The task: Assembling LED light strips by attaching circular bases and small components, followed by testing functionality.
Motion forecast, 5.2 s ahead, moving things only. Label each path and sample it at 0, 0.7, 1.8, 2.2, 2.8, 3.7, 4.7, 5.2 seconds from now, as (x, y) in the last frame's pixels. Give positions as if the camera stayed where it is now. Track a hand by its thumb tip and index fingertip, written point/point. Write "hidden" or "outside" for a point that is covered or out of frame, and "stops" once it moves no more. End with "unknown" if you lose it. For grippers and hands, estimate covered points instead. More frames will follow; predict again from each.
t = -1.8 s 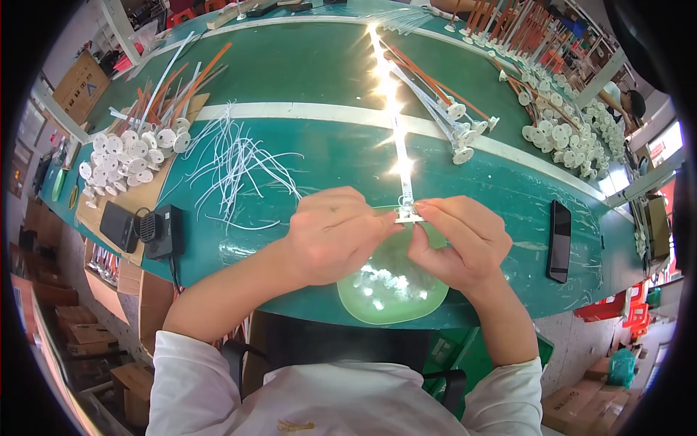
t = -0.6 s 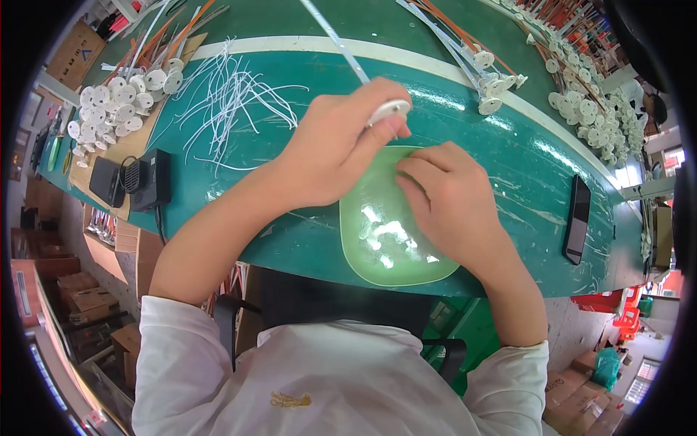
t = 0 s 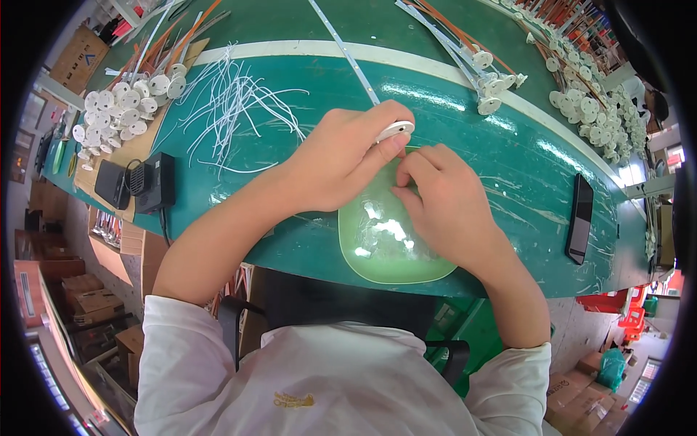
LED strip with round white base: (357, 72) (347, 85) (351, 79) (351, 82) (349, 89) (309, 97) (318, 88) (324, 92)
small clear plastic piece: hidden hidden (418, 154) (409, 143) (410, 150) (415, 164) (400, 158) (404, 152)
left hand: (404, 140)/(410, 129) (404, 134)/(406, 125) (406, 167)/(409, 126) (408, 174)/(413, 134) (395, 161)/(401, 146) (405, 187)/(432, 106) (392, 166)/(423, 113) (399, 139)/(425, 104)
right hand: (405, 192)/(408, 176) (389, 245)/(384, 226) (430, 157)/(421, 152) (428, 158)/(426, 142) (428, 158)/(426, 143) (435, 176)/(441, 171) (419, 170)/(420, 159) (417, 162)/(420, 155)

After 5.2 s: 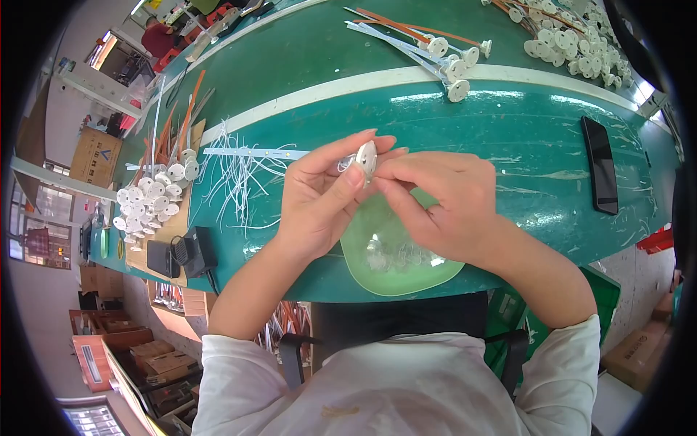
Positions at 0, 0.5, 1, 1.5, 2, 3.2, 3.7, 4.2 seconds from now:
LED strip with round white base: hidden hidden hidden hidden hidden (328, 99) (331, 88) (301, 109)
left hand: (358, 169)/(377, 125) (369, 171)/(381, 128) (147, 144)/(141, 124) (180, 114)/(170, 112) (371, 129)/(369, 125) (407, 181)/(409, 113) (400, 184)/(373, 94) (370, 134)/(376, 106)
right hand: (388, 180)/(385, 174) (391, 174)/(386, 170) (406, 171)/(407, 179) (413, 177)/(407, 184) (454, 97)/(454, 66) (414, 169)/(402, 152) (411, 171)/(403, 161) (423, 142)/(423, 126)

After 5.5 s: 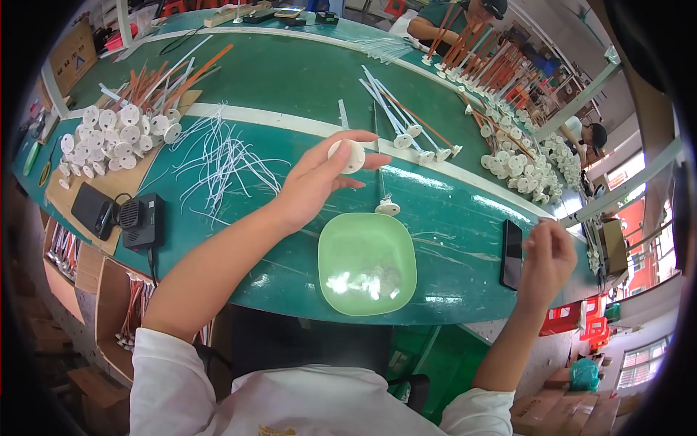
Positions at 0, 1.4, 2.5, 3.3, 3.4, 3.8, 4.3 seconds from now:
LED strip with round white base: (345, 124) (361, 141) (370, 149) (357, 156) (358, 156) (356, 156) (363, 155)
small clear plastic piece: hidden hidden hidden hidden hidden (368, 258) (384, 223)
left hand: (353, 138)/(378, 138) (350, 160)/(399, 147) (349, 169)/(386, 154) (382, 201)/(397, 171) (384, 201)/(399, 170) (383, 200)/(395, 171) (375, 191)/(395, 170)
right hand: (534, 224)/(537, 212) (456, 283)/(451, 286) (513, 300)/(497, 317) (392, 273)/(381, 256) (381, 281)/(369, 265) (381, 258)/(380, 257) (391, 230)/(386, 215)

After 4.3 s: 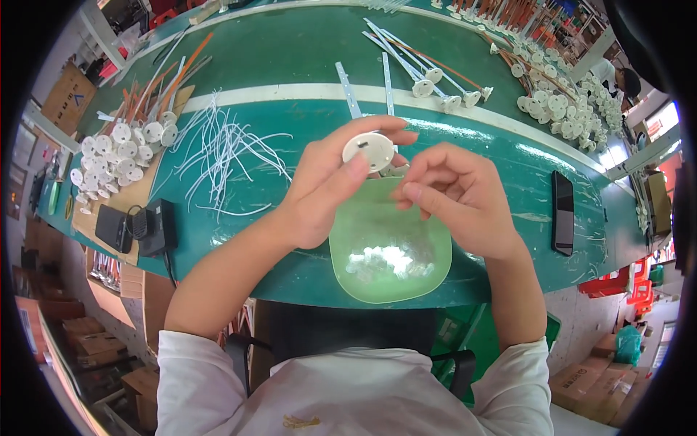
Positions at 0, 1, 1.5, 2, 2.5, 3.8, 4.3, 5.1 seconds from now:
LED strip with round white base: (355, 110) (295, 127) (302, 136) (289, 126) hidden hidden hidden hidden
LED strip with round white base: (390, 107) (390, 107) (390, 107) (390, 107) (390, 107) (385, 68) (390, 86) (382, 117)
small clear plastic piece: (400, 191) (387, 185) (396, 183) (384, 174) hidden hidden hidden hidden
left hand: (372, 153)/(404, 122) (381, 194)/(408, 145) (389, 200)/(409, 140) (390, 186)/(408, 134) (134, 86)/(130, 64) (383, 170)/(398, 151) (391, 184)/(410, 154) (388, 167)/(394, 102)
right hand: (410, 198)/(401, 180) (406, 194)/(406, 185) (407, 191)/(413, 181) (406, 185)/(408, 173) (410, 183)/(401, 173) (415, 172)/(420, 161) (417, 182)/(421, 174) (410, 171)/(407, 156)

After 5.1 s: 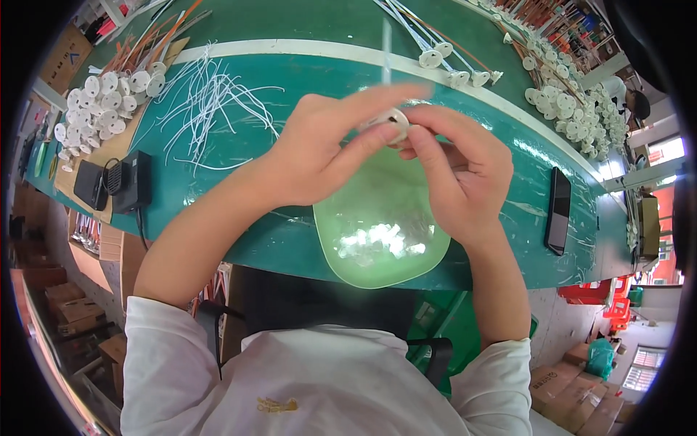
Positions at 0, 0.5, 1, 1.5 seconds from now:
LED strip with round white base: (387, 74) (357, 67) (353, 45) (382, 74)
small clear plastic piece: hidden hidden (370, 192) (394, 167)
left hand: (388, 126)/(403, 56) (373, 143)/(390, 103) (374, 119)/(382, 83) (383, 153)/(398, 118)
right hand: (412, 133)/(411, 115) (389, 231)/(379, 212) (388, 201)/(382, 190) (395, 180)/(421, 149)

